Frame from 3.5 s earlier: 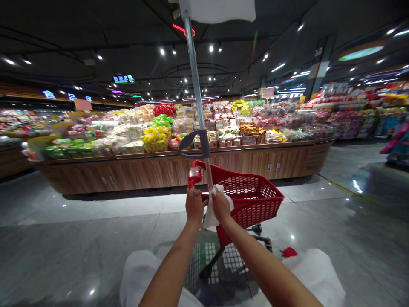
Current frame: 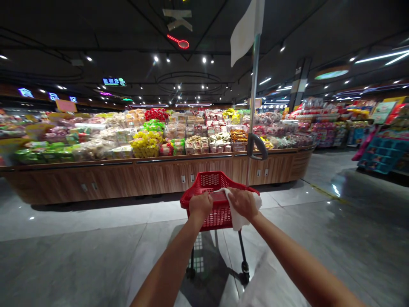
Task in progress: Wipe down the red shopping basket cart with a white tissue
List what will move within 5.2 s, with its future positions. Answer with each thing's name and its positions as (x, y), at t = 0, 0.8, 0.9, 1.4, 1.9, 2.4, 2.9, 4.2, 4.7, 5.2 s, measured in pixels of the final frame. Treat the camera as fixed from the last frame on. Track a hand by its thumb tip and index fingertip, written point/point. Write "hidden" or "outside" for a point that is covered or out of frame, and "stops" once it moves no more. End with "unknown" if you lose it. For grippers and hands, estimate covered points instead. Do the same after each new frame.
red shopping cart with flag: (216, 203) (212, 201) (210, 201) (207, 203) (207, 204) (206, 204) (207, 200) (212, 200) (211, 206) (212, 208)
white tissue: (242, 211) (226, 209) (224, 208) (231, 206) (234, 206) (215, 197) (229, 199) (251, 198) (254, 208) (238, 211)
left hand: (208, 194)/(207, 197) (204, 191)/(202, 193) (204, 191)/(202, 194) (200, 192)/(198, 195) (196, 194)/(193, 197) (182, 193)/(188, 195) (204, 195)/(204, 188) (215, 202)/(214, 195) (211, 212)/(210, 201) (206, 218)/(204, 209)

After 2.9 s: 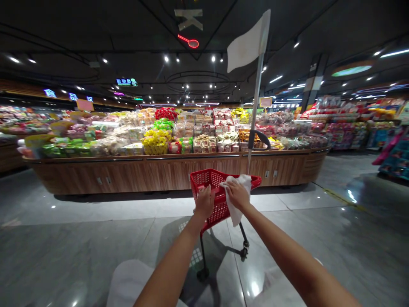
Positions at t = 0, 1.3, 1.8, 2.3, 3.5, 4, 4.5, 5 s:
red shopping cart with flag: (215, 198) (220, 198) (218, 203) (219, 206) (227, 211) (225, 210) (227, 209) (229, 208)
white tissue: (237, 198) (259, 198) (263, 209) (245, 210) (272, 217) (244, 221) (274, 218) (232, 227)
left hand: (212, 192)/(212, 186) (222, 201)/(221, 194) (219, 210)/(217, 199) (213, 216)/(211, 207) (206, 222)/(204, 221) (206, 221)/(203, 218) unknown
right hand: (224, 188)/(221, 186) (237, 196)/(236, 193) (247, 197)/(242, 190) (225, 210)/(223, 205) (260, 209)/(257, 208) (229, 216)/(225, 214) (259, 209)/(257, 207) (222, 218)/(219, 216)

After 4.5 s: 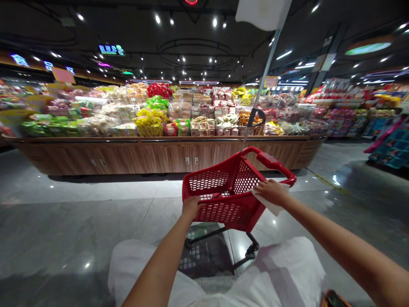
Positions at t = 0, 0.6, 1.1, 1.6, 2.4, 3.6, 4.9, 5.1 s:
red shopping cart with flag: (224, 193) (226, 192) (223, 194) (222, 194) (225, 191) (222, 182) (214, 181) (215, 181)
white tissue: (270, 201) (227, 209) (260, 201) (258, 204) (221, 213) (230, 204) (223, 210) (227, 219)
right hand: (255, 193)/(253, 191) (219, 201)/(215, 199) (248, 194)/(246, 193) (248, 195)/(245, 195) (216, 202)/(212, 200) (220, 201)/(217, 200) (211, 211)/(210, 208) (219, 214)/(220, 209)

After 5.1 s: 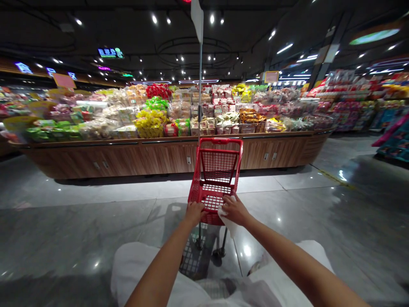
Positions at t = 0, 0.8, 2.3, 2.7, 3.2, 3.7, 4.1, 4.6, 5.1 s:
white tissue: (229, 219) (235, 223) (228, 223) (231, 224) (240, 224) (231, 226) (229, 222) (227, 223) (222, 217)
left hand: (206, 212)/(204, 210) (214, 212)/(209, 213) (214, 212)/(211, 212) (220, 214)/(218, 217) (216, 217)/(221, 202) (217, 215)/(217, 199) (215, 210)/(219, 195) (199, 194)/(203, 188) (198, 194)/(202, 188)
right hand: (221, 215)/(221, 210) (229, 217)/(223, 208) (223, 215)/(223, 215) (228, 216)/(226, 216) (232, 221)/(231, 218) (229, 218)/(227, 213) (226, 214)/(224, 212) (225, 209)/(221, 209) (217, 201)/(215, 202)

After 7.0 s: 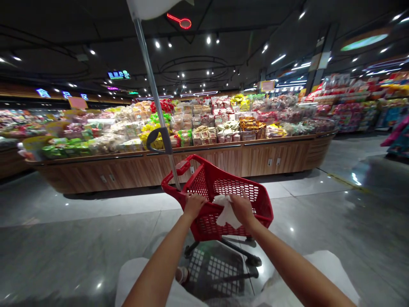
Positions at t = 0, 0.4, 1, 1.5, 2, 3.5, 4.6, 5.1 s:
white tissue: (228, 211) (242, 217) (239, 223) (240, 221) (228, 216) (238, 221) (257, 223) (257, 223)
left hand: (206, 200)/(206, 203) (207, 199)/(206, 202) (208, 200)/(208, 203) (209, 201)/(208, 203) (212, 203)/(210, 204) (212, 204)/(209, 205) (215, 204)/(212, 205) (215, 207)/(215, 205)
right hand: (230, 200)/(225, 198) (232, 191)/(229, 184) (231, 212)/(231, 206) (251, 214)/(245, 206) (231, 199)/(232, 199) (229, 214)/(226, 207) (248, 216)/(243, 207) (253, 218)/(248, 211)

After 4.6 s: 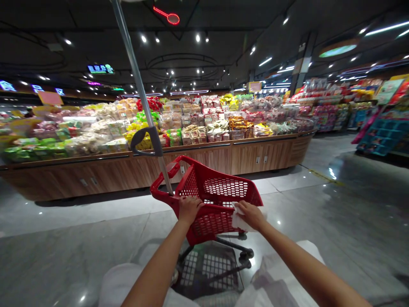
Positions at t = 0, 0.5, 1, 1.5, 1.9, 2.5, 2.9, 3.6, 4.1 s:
red shopping cart with flag: (213, 200) (214, 202) (215, 202) (217, 204) (223, 198) (230, 189) (232, 186) (217, 191) (204, 196)
white tissue: (245, 219) (245, 220) (206, 214) (213, 215) (203, 204) (227, 207) (229, 208) (242, 204) (224, 202)
left hand: (204, 203)/(201, 205) (204, 206)/(204, 204) (170, 184)/(170, 191) (173, 187)/(171, 193) (191, 186)/(188, 192) (206, 188)/(208, 183) (210, 179)/(210, 176) (195, 179)/(196, 180) (185, 190)/(183, 198)
right hand: (236, 213)/(232, 205) (241, 215)/(236, 208) (200, 209)/(195, 199) (210, 209)/(206, 201) (193, 196)/(192, 185) (227, 197)/(224, 187) (231, 188)/(229, 190) (241, 184)/(236, 186) (211, 194)/(207, 187)

